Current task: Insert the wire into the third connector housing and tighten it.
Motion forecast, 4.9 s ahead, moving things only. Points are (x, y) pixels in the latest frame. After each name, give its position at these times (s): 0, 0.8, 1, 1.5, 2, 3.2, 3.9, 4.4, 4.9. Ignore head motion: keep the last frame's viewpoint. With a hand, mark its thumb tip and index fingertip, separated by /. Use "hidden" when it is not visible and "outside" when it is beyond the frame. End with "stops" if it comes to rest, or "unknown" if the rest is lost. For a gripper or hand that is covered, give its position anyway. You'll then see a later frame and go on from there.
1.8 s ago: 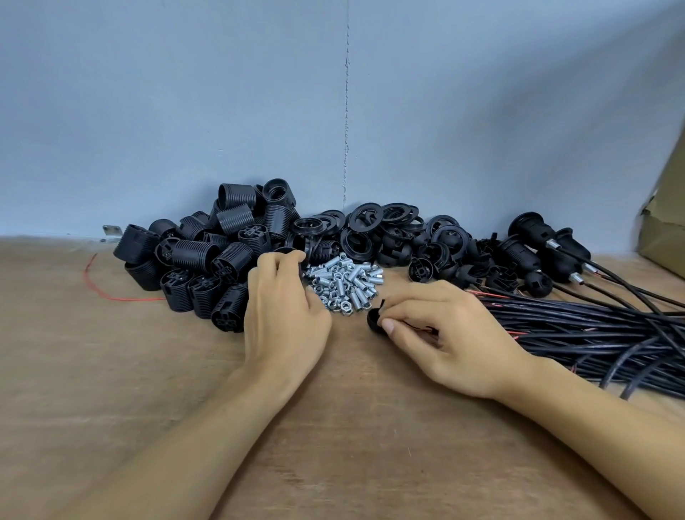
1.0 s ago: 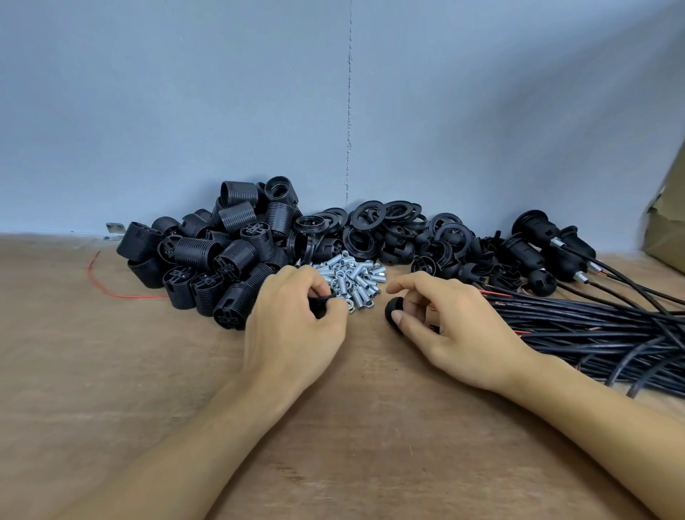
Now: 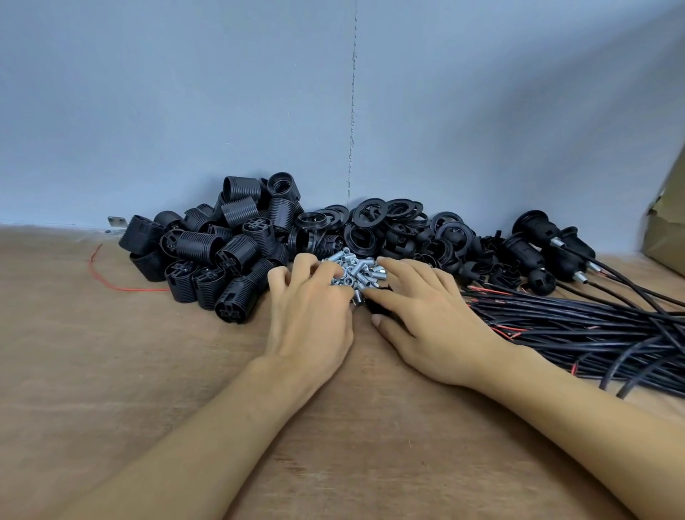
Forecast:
black domed socket cap: (379, 305) hidden hidden hidden hidden (414, 297) stops
silver hex nut: hidden hidden hidden hidden hidden (362, 282) (371, 295) (375, 293) (379, 290)
left hand: (341, 305)/(344, 306) (331, 278)/(337, 279) (328, 272)/(337, 273) (366, 276)/(369, 277) (361, 280)/(363, 266) (356, 283)/(365, 277) (364, 296)/(376, 287) (372, 297)/(385, 286) (375, 291)/(388, 281)
right hand: (375, 315)/(364, 286) (376, 316)/(368, 305) (372, 316)/(363, 302) (374, 309)/(365, 304) (376, 307)/(366, 300) (392, 302)/(390, 293) (394, 293)/(387, 285) (392, 293)/(385, 290) (396, 284)/(390, 289)

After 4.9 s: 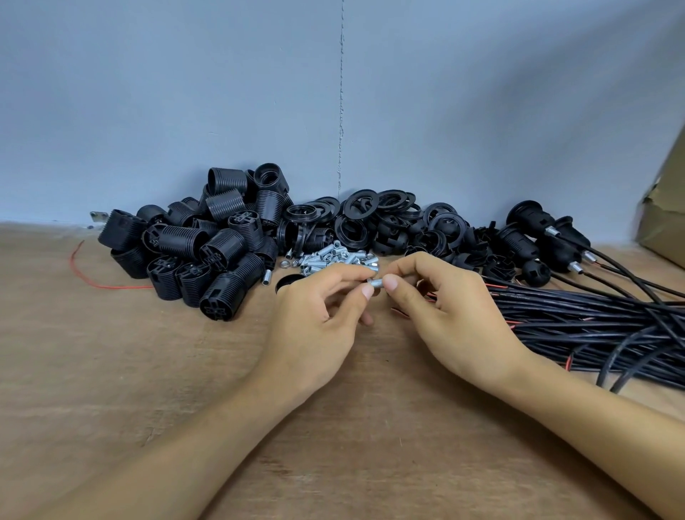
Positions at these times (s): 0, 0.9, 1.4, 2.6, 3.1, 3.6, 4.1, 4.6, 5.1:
silver threaded tube: (376, 283) (387, 289) (380, 278) (376, 278) (375, 278) (376, 281) (375, 281) (375, 285) (390, 282)
silver hex nut: (369, 284) (380, 289) (372, 284) (367, 282) (365, 280) (367, 281) (367, 281) (370, 285) (386, 281)
left hand: (366, 285)/(379, 275) (378, 296)/(394, 276) (370, 292)/(374, 279) (370, 289)/(376, 273) (365, 288)/(370, 271) (364, 286)/(370, 275) (367, 289)/(372, 275) (372, 294)/(376, 278) (371, 296)/(376, 270)
right hand: (387, 278)/(380, 283) (389, 257)/(393, 311) (388, 273)/(383, 272) (388, 278)/(382, 271) (385, 278)/(382, 275) (383, 284)/(381, 276) (386, 276)/(383, 281) (381, 276)/(388, 288) (394, 275)/(398, 293)

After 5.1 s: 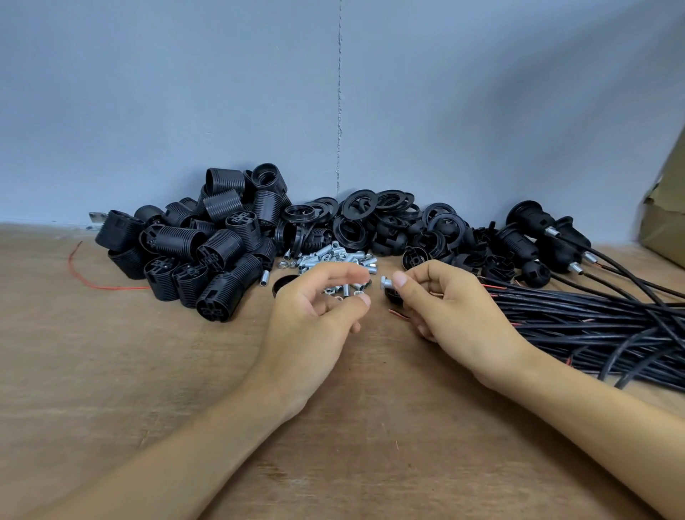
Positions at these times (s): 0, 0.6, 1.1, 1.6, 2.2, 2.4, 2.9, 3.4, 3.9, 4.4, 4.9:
black domed socket cap: (394, 294) (394, 294) (394, 294) (394, 294) (394, 294) (394, 294) (394, 294) (390, 288) (382, 286) (370, 293) (375, 306)
silver threaded tube: (389, 283) (392, 292) (392, 293) (392, 292) (396, 294) (394, 292) (411, 252) (405, 279) (407, 274) (410, 267) (400, 374)
silver hex nut: (384, 282) (388, 293) (390, 294) (388, 293) (392, 294) (391, 293) (408, 252) (408, 257) (409, 263) (409, 270) (392, 375)
left hand: (369, 298)/(374, 271) (371, 300)/(383, 271) (374, 299)/(385, 260) (356, 297)/(379, 263) (356, 299)/(388, 272) (352, 304)/(387, 275) (340, 311)/(377, 296) (351, 316)/(376, 289) (376, 300)/(394, 262) (395, 315)/(371, 283) (377, 322)/(369, 299)
right hand: (392, 277)/(396, 294) (395, 276)/(401, 297) (397, 274)/(402, 297) (397, 275)/(403, 296) (397, 274)/(402, 297) (397, 274)/(402, 295) (421, 244)/(416, 243) (389, 297)/(389, 271) (384, 293)/(383, 282) (406, 256)/(414, 266) (378, 298)/(393, 297)

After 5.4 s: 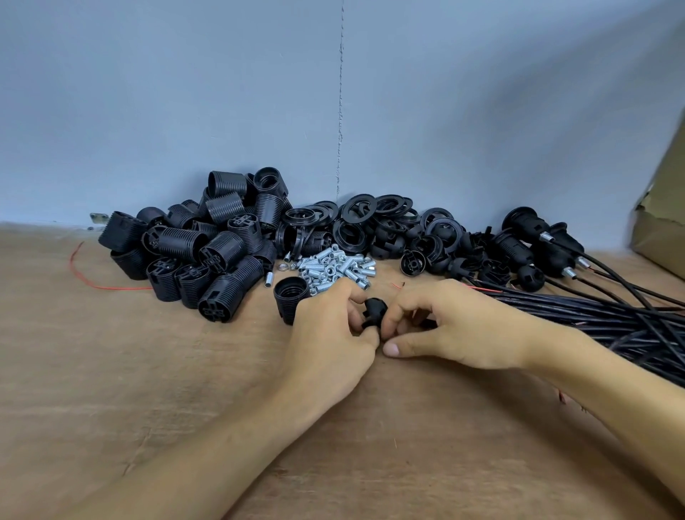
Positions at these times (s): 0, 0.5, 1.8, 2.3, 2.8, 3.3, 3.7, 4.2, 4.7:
black domed socket cap: (374, 312) (373, 304) (367, 295) stops
silver threaded tube: (394, 332) (392, 300) (392, 292) (388, 287) (386, 293) stops
silver hex nut: (389, 334) (388, 300) (386, 293) (382, 288) (383, 293) stops
left hand: (374, 328)/(370, 304) (361, 312)/(369, 308) (360, 291)/(361, 286) (367, 290)/(366, 289) (369, 293)/(366, 293) (369, 293)/(369, 291) (361, 291)/(370, 285) (364, 291)/(365, 290) (360, 292)/(365, 292)
right hand: (385, 350)/(384, 338) (394, 306)/(392, 304) (396, 299)/(391, 288) (391, 295)/(388, 287) (392, 287)/(399, 303) (392, 287)/(395, 302) (396, 269)/(398, 293) (392, 276)/(402, 315) (390, 282)/(397, 297)

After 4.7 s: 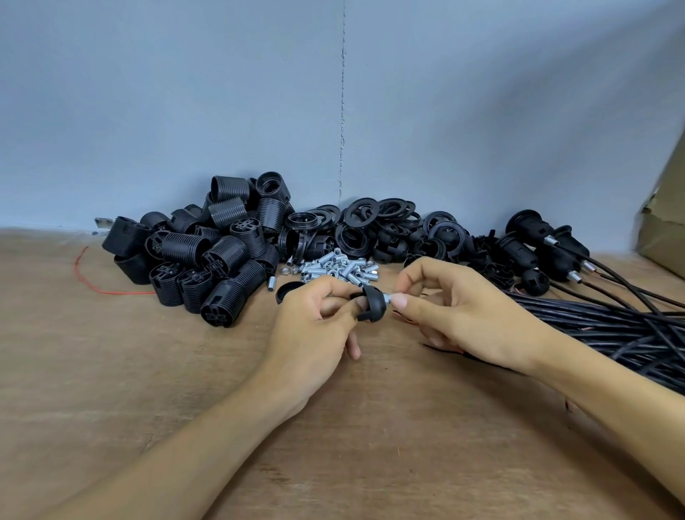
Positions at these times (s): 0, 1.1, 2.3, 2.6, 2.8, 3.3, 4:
black domed socket cap: (372, 303) (382, 301) (375, 326) (374, 326) (377, 323) (411, 324) (377, 293)
silver threaded tube: (390, 299) (403, 295) hidden hidden hidden hidden hidden
black two-core cable: hidden hidden hidden hidden hidden (471, 295) (484, 313)
left hand: (362, 296)/(367, 297) (373, 303)/(376, 311) (373, 321)/(379, 305) (370, 322)/(377, 312) (372, 319)/(375, 312) (410, 318)/(415, 305) (376, 288)/(378, 276)
right hand: (393, 287)/(399, 302) (393, 271)/(423, 323) (439, 335)/(441, 327) (446, 331)/(444, 325) (465, 324)/(457, 329) (418, 287)/(409, 285) (438, 317)/(438, 314)

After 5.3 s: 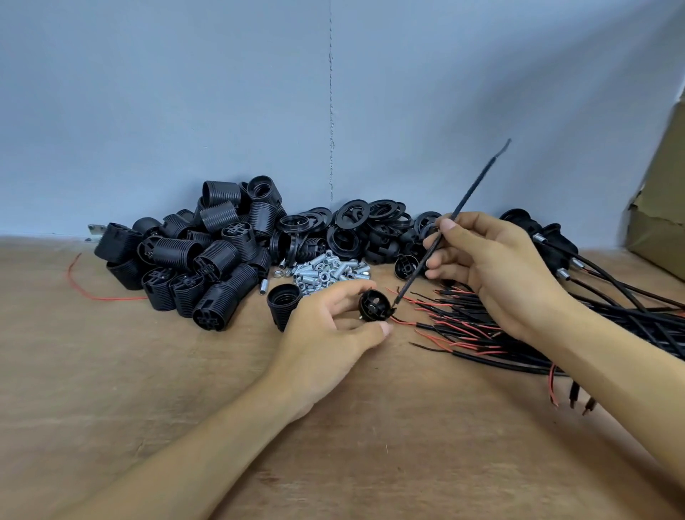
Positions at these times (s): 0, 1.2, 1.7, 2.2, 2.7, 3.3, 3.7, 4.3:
black domed socket cap: (375, 306) (399, 301) (382, 280) (357, 271) (365, 288) (363, 281) (384, 324) (396, 317)
silver threaded tube: hidden (402, 328) (389, 300) (378, 276) (384, 296) (385, 281) (406, 325) hidden
silver hex nut: hidden (401, 320) (386, 296) (373, 275) (380, 295) (379, 281) (401, 325) hidden
black two-core cable: (449, 223) (395, 264) (355, 276) (361, 275) (414, 298) (421, 279) (442, 323) (477, 294)
left hand: (388, 327)/(382, 286) (402, 312)/(406, 301) (386, 298)/(389, 285) (367, 284)/(354, 264) (377, 296)/(368, 281) (376, 296)/(368, 270) (395, 340)/(394, 304) (310, 319)/(301, 266)
right hand: (444, 220)/(436, 228) (389, 260)/(381, 279) (385, 266)/(361, 262) (462, 267)/(442, 253) (433, 273)/(419, 264) (408, 273)/(409, 278) (402, 289)/(403, 296) (386, 325)/(374, 322)

